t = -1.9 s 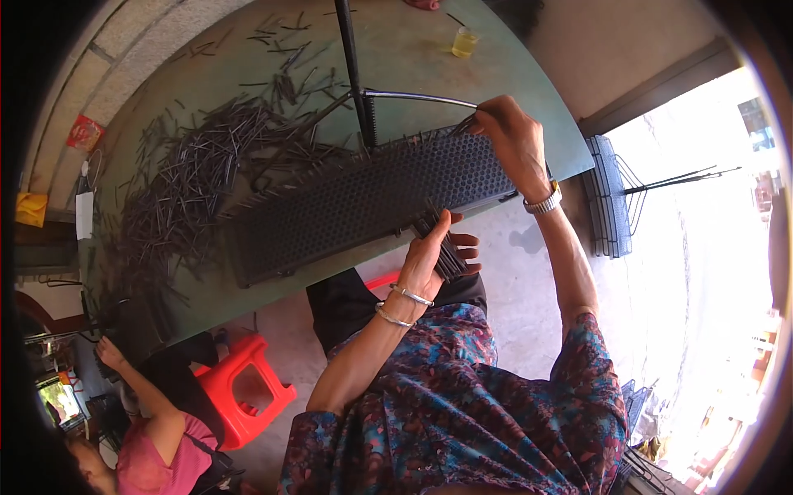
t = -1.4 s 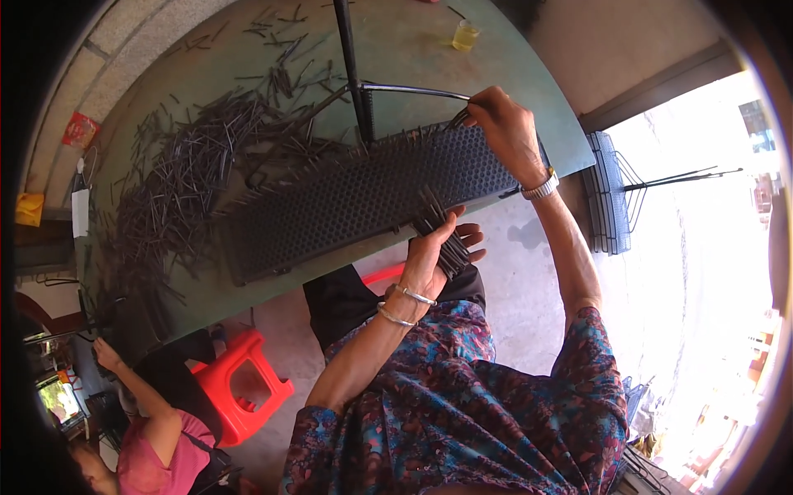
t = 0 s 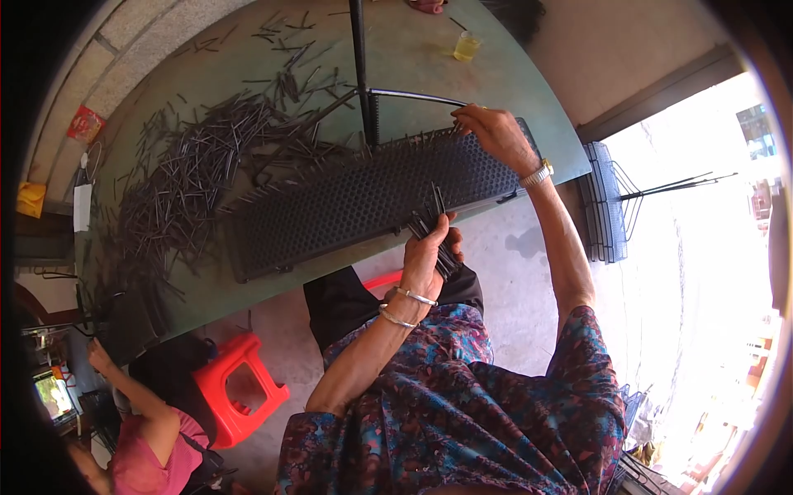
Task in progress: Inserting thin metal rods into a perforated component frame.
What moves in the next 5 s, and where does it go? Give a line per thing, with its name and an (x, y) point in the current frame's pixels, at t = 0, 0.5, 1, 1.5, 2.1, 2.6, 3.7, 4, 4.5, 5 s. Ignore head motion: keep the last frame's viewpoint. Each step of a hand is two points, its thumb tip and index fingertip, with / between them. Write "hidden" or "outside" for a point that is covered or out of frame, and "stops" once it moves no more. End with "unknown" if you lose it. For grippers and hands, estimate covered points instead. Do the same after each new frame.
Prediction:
small pinch of thin metal rods: hidden hidden hidden (462, 212) (472, 201) (476, 122) (470, 127) (469, 130) hidden hidden
left hand: (443, 215)/(454, 217) (451, 211)/(457, 210) (458, 211)/(461, 209) (461, 211)/(465, 211) (457, 212)/(463, 212) (460, 219)/(467, 221) (453, 222)/(462, 221) (454, 219)/(465, 222) (458, 210)/(469, 212) (462, 206)/(471, 209)
right hand: (465, 121)/(457, 115) (458, 174)/(454, 170) (463, 188)/(461, 190) (467, 187)/(463, 183) (484, 173)/(479, 172) (494, 106)/(494, 104) (480, 119)/(477, 113) (473, 125)/(471, 120) (481, 114)/(487, 119) (469, 153)/(468, 154)

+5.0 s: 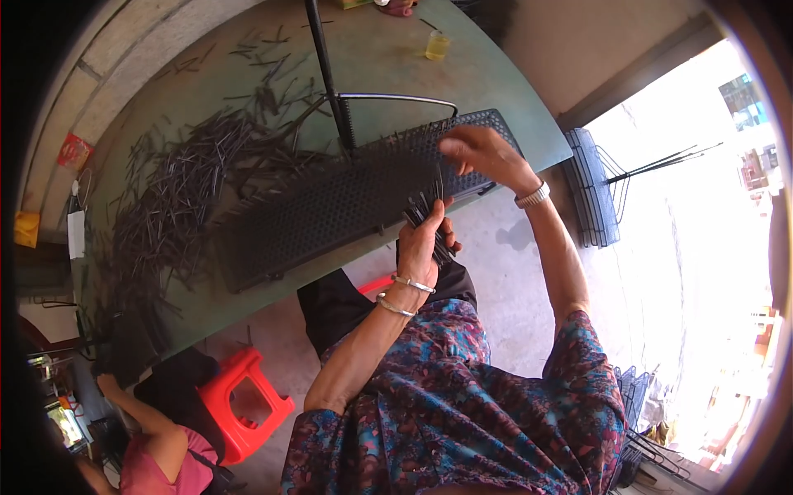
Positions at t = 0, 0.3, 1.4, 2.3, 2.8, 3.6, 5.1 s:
bundle of thin dark metal rods: (431, 230) (433, 226) (447, 232) (441, 235) (439, 237) (440, 224) (445, 220)
right hand: (443, 147)/(443, 148) (444, 176)/(444, 178) (480, 101)/(480, 97) (474, 105)/(474, 104) (471, 108)/(470, 106) (466, 114)/(466, 109) (469, 107)/(468, 107)

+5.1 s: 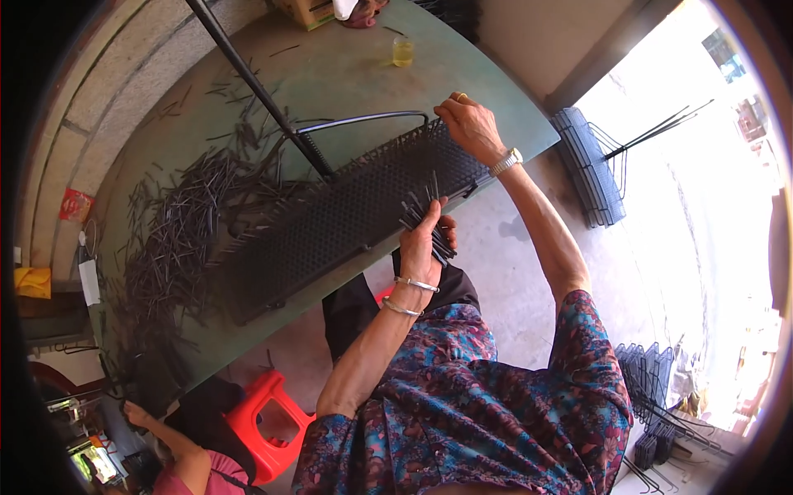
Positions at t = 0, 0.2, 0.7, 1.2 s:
right hand: (440, 111)/(439, 110) (439, 107)/(440, 106) (432, 161)/(432, 159) (441, 171)/(440, 174)

